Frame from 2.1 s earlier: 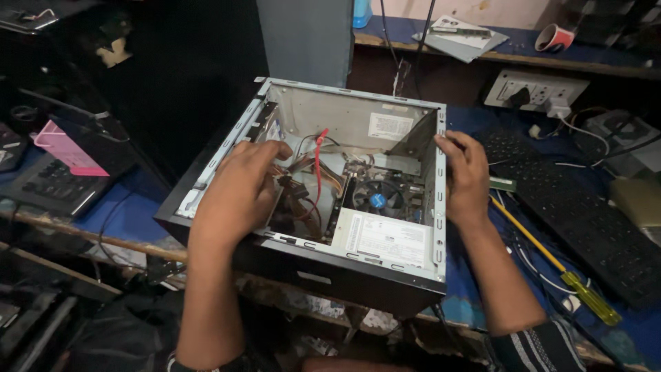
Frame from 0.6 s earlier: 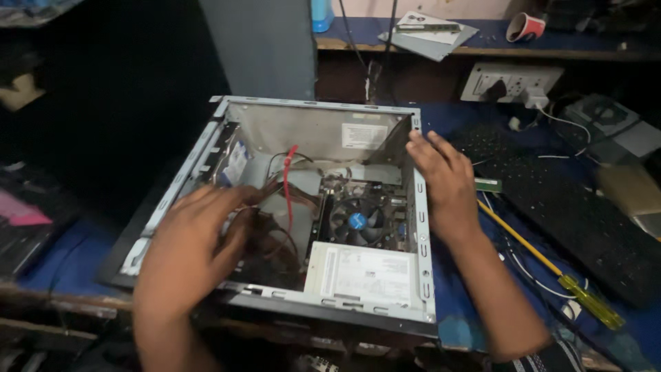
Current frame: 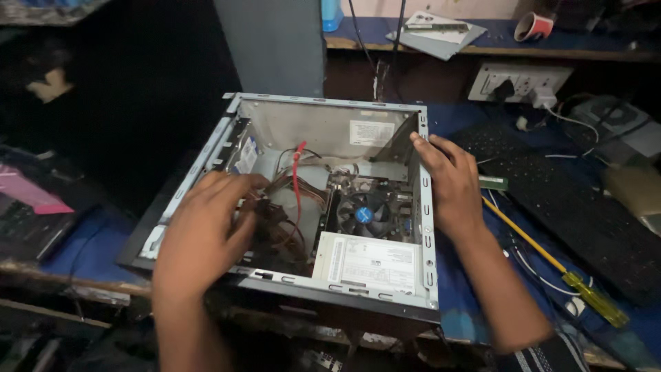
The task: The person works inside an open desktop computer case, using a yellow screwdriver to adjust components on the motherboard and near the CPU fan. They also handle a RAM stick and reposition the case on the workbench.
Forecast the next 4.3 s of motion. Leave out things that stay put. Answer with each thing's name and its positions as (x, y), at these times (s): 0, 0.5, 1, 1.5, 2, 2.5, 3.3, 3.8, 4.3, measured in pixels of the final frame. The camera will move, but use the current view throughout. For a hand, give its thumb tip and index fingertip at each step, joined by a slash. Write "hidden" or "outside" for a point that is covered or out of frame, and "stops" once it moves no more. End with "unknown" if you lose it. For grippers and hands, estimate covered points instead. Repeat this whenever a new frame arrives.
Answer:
left hand: (254, 214)/(263, 181) (255, 181)/(225, 141) outside outside outside outside outside outside outside
right hand: (415, 176)/(418, 141) (316, 205)/(310, 187) outside outside/(193, 370) outside outside outside outside outside

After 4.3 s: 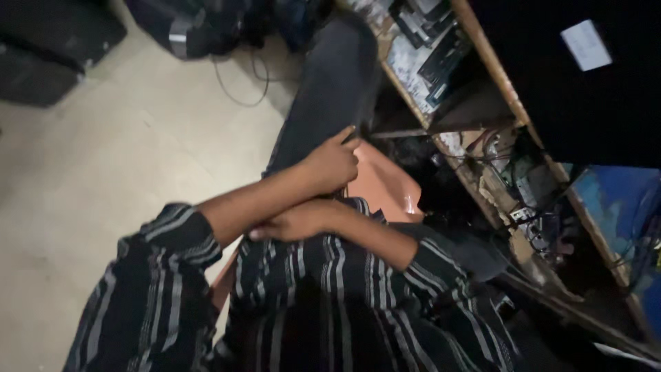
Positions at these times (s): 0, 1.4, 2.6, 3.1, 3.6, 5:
small thin silvery tool: hidden outside (631, 21) (631, 21) (638, 20) outside
left hand: (344, 180)/(341, 175) outside (633, 8)/outside (633, 9)/(620, 1) (639, 8)/(623, 5) outside
right hand: (257, 234)/(252, 224) outside outside outside outside outside

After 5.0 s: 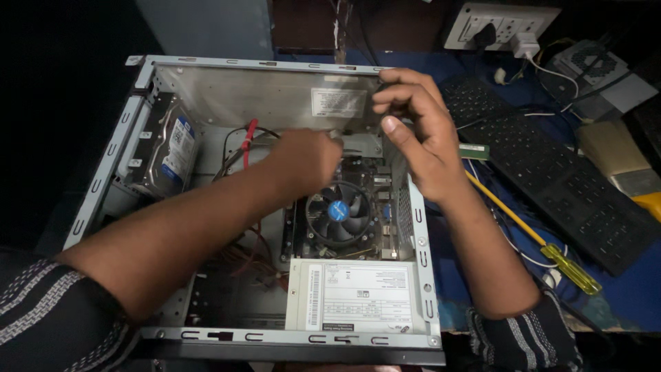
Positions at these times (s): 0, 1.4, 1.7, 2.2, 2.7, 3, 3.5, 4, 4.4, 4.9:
small thin silvery tool: (337, 155) (351, 150) (351, 152) hidden hidden hidden hidden hidden hidden (343, 168)
left hand: (329, 163)/(328, 158) (334, 147)/(343, 144) (335, 150)/(342, 143) (342, 145)/(348, 142) (352, 152)/(351, 150) (355, 151)/(356, 149) (348, 157)/(357, 148) (340, 157)/(348, 141) (336, 155)/(341, 143) (336, 157)/(344, 148)
right hand: (386, 121)/(378, 99) (398, 119)/(385, 99) (397, 119)/(383, 98) (396, 121)/(384, 99) (397, 122)/(384, 99) (395, 122)/(384, 100) (395, 124)/(384, 99) (399, 123)/(386, 99) (428, 106)/(419, 96) (426, 111)/(423, 102)

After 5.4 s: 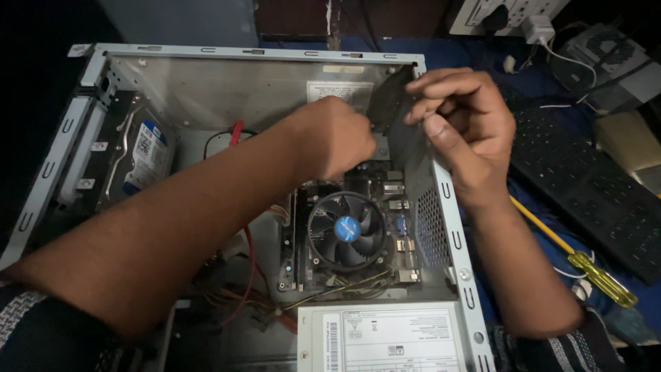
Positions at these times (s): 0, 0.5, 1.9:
left hand: (339, 168)/(345, 155) (343, 161)/(345, 160) (356, 146)/(352, 147)

